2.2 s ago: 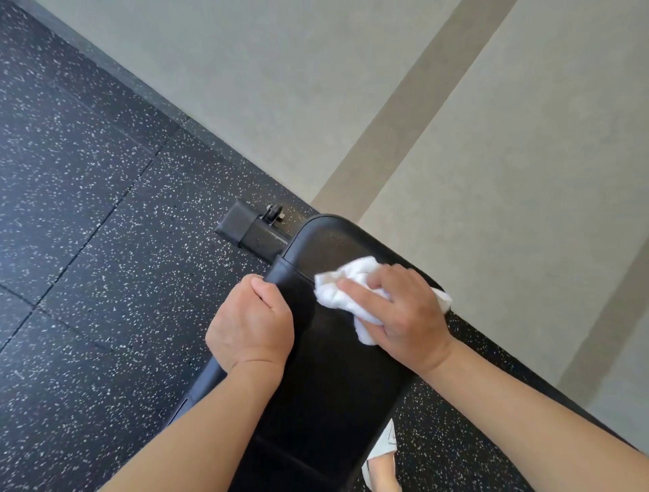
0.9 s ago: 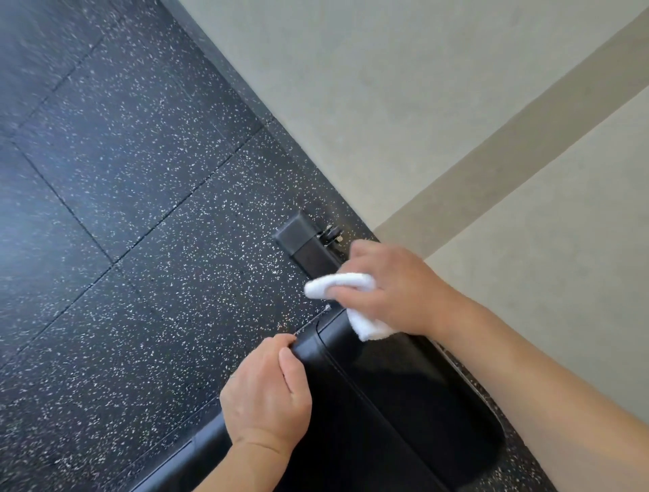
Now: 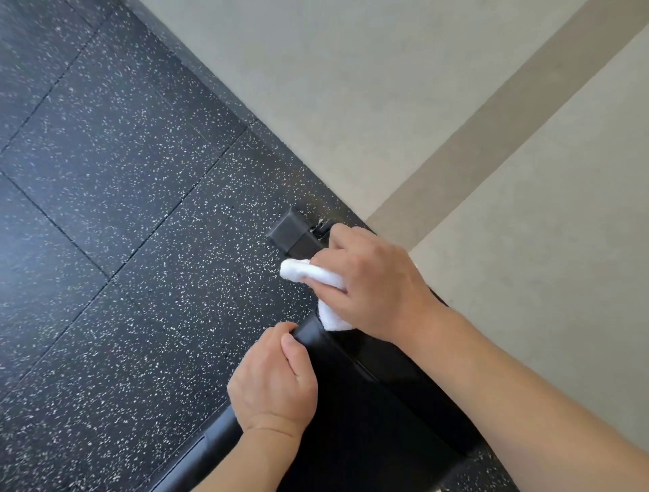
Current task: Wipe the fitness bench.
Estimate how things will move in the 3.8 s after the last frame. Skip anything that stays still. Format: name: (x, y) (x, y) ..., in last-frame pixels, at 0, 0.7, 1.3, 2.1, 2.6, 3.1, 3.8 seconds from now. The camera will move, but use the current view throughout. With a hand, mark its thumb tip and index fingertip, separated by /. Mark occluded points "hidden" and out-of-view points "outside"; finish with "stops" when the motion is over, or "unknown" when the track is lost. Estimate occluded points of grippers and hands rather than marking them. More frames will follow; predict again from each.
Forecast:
white cleaning cloth: (327, 288) (415, 302) (395, 286) (479, 366) (444, 342) (497, 370) (497, 368)
left hand: (287, 334)/(300, 329) (283, 340)/(294, 323) (283, 341)/(294, 328) (286, 342)/(284, 329) (287, 341)/(277, 321) (375, 283)/(378, 269) (383, 274)/(396, 282)
right hand: (313, 268)/(331, 273) (412, 273)/(416, 288) (386, 254)/(403, 279) (473, 331)/(492, 360) (420, 327)/(430, 329) (503, 341)/(497, 360) (483, 325)/(483, 334)

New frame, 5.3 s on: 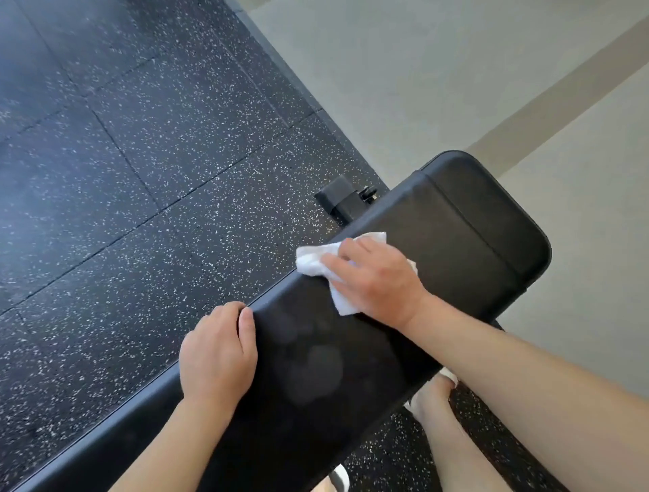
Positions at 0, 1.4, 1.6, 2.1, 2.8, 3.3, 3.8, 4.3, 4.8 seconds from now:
white cleaning cloth: (347, 268) (389, 202) (390, 201) (318, 358) hidden hidden hidden hidden hidden
left hand: (242, 310)/(245, 323) (223, 383)/(190, 355) stops
right hand: (341, 256)/(338, 257) (384, 199)/(381, 194) (377, 193)/(372, 192) (312, 366)/(314, 361) unknown

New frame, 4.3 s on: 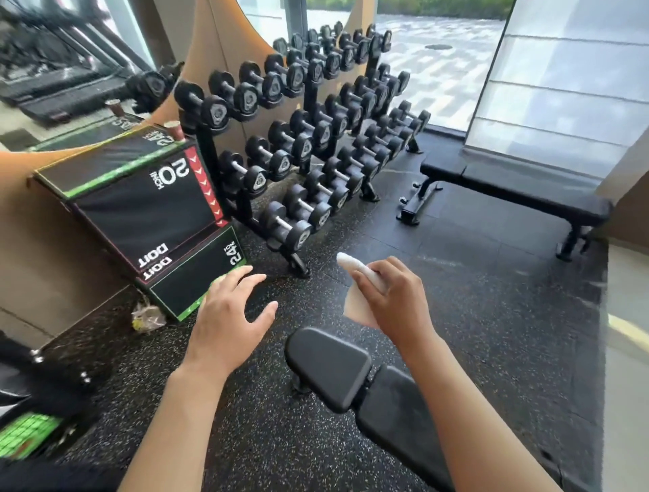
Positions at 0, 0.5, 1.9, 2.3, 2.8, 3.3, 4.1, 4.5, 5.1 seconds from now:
white cleaning cloth: (363, 289) (290, 256) (300, 171) (285, 140) (295, 117) (353, 100) (410, 78) (434, 68) (477, 61)
left hand: (273, 302)/(263, 275) (215, 269)/(210, 250) (244, 161)/(247, 149) (241, 129)/(247, 119) (259, 107)/(266, 101) (316, 94)/(322, 88) (379, 79)/(383, 70) (402, 70)/(407, 60) (443, 56)/(441, 54)
right hand: (357, 272)/(364, 277) (283, 239)/(291, 246) (301, 157)/(306, 166) (287, 127)/(291, 136) (297, 105)/(301, 115) (353, 84)/(361, 102) (411, 66)/(416, 79) (434, 60)/(438, 67) (477, 53)/(479, 61)

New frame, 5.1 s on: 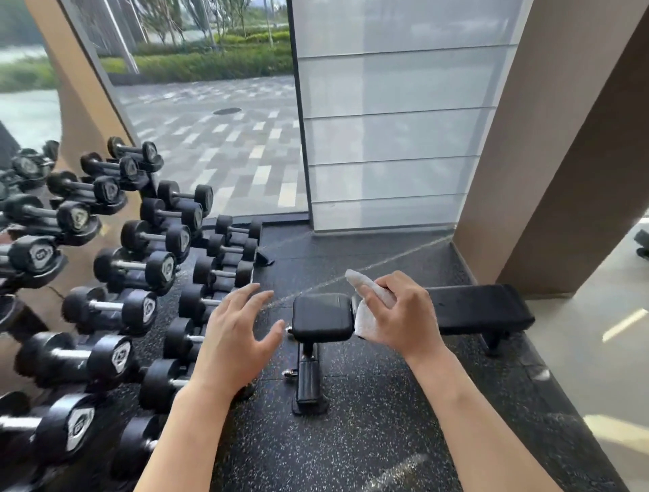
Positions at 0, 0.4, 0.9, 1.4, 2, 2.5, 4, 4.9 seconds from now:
white cleaning cloth: (370, 303) (349, 259) (314, 208) (326, 199) (316, 255) (299, 288) (296, 296) (302, 298)
left hand: (280, 321)/(268, 292) (280, 273)/(270, 252) (266, 214)/(262, 200) (284, 210)/(279, 201) (287, 263)/(287, 264) (292, 316)/(290, 310) (297, 333)/(290, 325) (295, 330)/(291, 320)
right hand: (360, 286)/(371, 295) (341, 242)/(352, 253) (309, 196)/(316, 204) (325, 193)/(327, 192) (315, 250)/(315, 248) (300, 283)/(299, 283) (295, 291)/(297, 290) (299, 297)/(301, 297)

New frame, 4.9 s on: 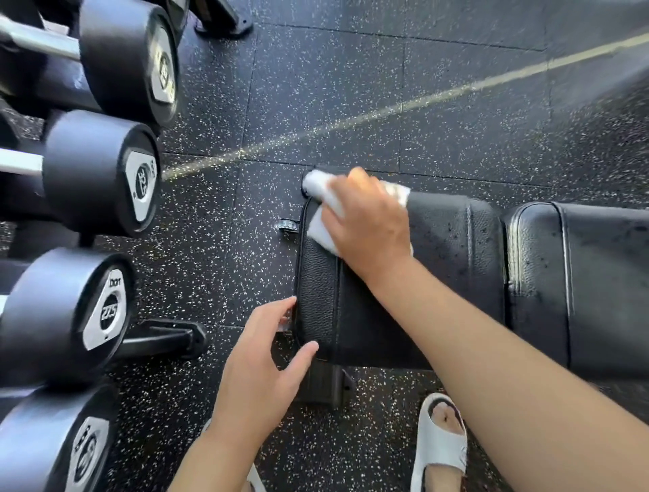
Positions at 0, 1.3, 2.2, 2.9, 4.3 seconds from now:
white cleaning cloth: (343, 210) (451, 206) (426, 243) (436, 228) (436, 196)
left hand: (312, 343)/(298, 299) (351, 261)/(322, 221) stops
right hand: (332, 202)/(342, 202) (439, 201)/(440, 194) (410, 237)/(410, 233) (425, 225)/(429, 216) (430, 179)/(440, 174)

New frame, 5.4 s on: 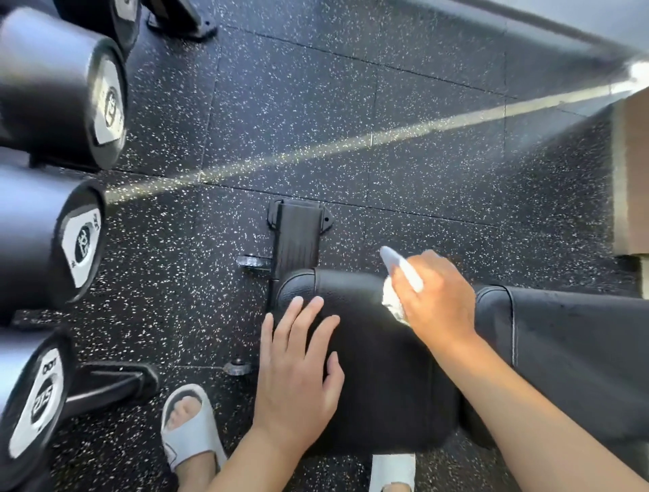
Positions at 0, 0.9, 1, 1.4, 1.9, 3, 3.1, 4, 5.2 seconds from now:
white cleaning cloth: (401, 285) (400, 277) (344, 271) (392, 271) (271, 288) (263, 306) (265, 336) (421, 378) (397, 443)
left hand: (330, 355)/(332, 319) (328, 354)/(329, 321) (326, 355)/(328, 322) (327, 355)/(332, 318) (325, 368)/(330, 327) outside/(283, 439) outside/(286, 442) (352, 358)/(372, 335) (380, 355)/(408, 326)
right hand: (397, 262)/(406, 282) (373, 254)/(393, 269) (322, 246)/(346, 262) (373, 250)/(398, 267) (245, 271)/(268, 273) (230, 301)/(258, 303) (219, 355)/(250, 352) (411, 376)/(422, 373) (396, 442)/(406, 438)

